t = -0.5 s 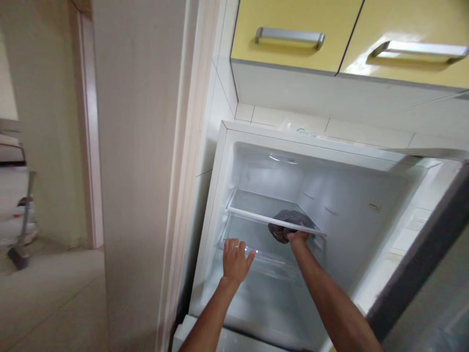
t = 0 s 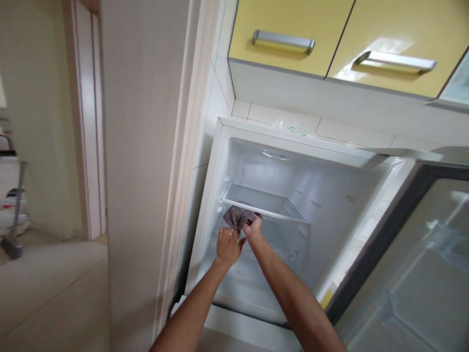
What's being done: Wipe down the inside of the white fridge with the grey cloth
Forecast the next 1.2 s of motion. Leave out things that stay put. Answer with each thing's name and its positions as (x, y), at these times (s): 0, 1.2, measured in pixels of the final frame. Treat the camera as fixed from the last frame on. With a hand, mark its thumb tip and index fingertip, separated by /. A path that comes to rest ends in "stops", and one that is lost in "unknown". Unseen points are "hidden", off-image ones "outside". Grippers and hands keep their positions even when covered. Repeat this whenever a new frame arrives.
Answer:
grey cloth: (240, 217) (274, 273)
left hand: (242, 238)/(237, 234) (235, 232)/(238, 222)
right hand: (251, 207)/(247, 207) (296, 267)/(286, 263)

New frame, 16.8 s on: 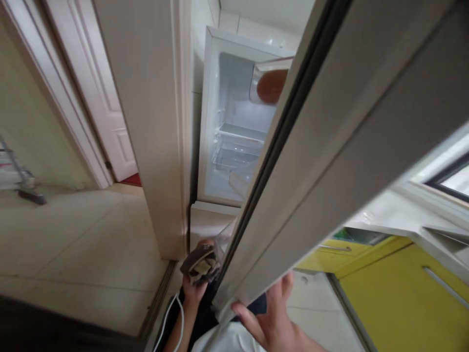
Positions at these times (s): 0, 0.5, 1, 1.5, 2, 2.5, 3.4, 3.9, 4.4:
grey cloth: (201, 263) (220, 274) (212, 269) (212, 271) (211, 271) (211, 272) (210, 271) (210, 259) (236, 207)
white fridge door: (322, 156) (267, 117) (267, 115) (266, 120) stops
left hand: (190, 262)/(197, 255) (209, 261)/(211, 258) (201, 266)/(204, 264) (199, 269)/(205, 262) (198, 267)/(205, 261) (200, 268)/(204, 261) (198, 269)/(202, 267) (201, 255)/(202, 250) (237, 212)/(227, 201)
right hand: (238, 302)/(271, 268) (209, 231)/(207, 210) (217, 196)/(202, 184) (214, 188)/(204, 177) (214, 188)/(204, 176) (214, 188)/(203, 176) (213, 197)/(203, 181) (244, 217)/(242, 209) (243, 230)/(256, 202)

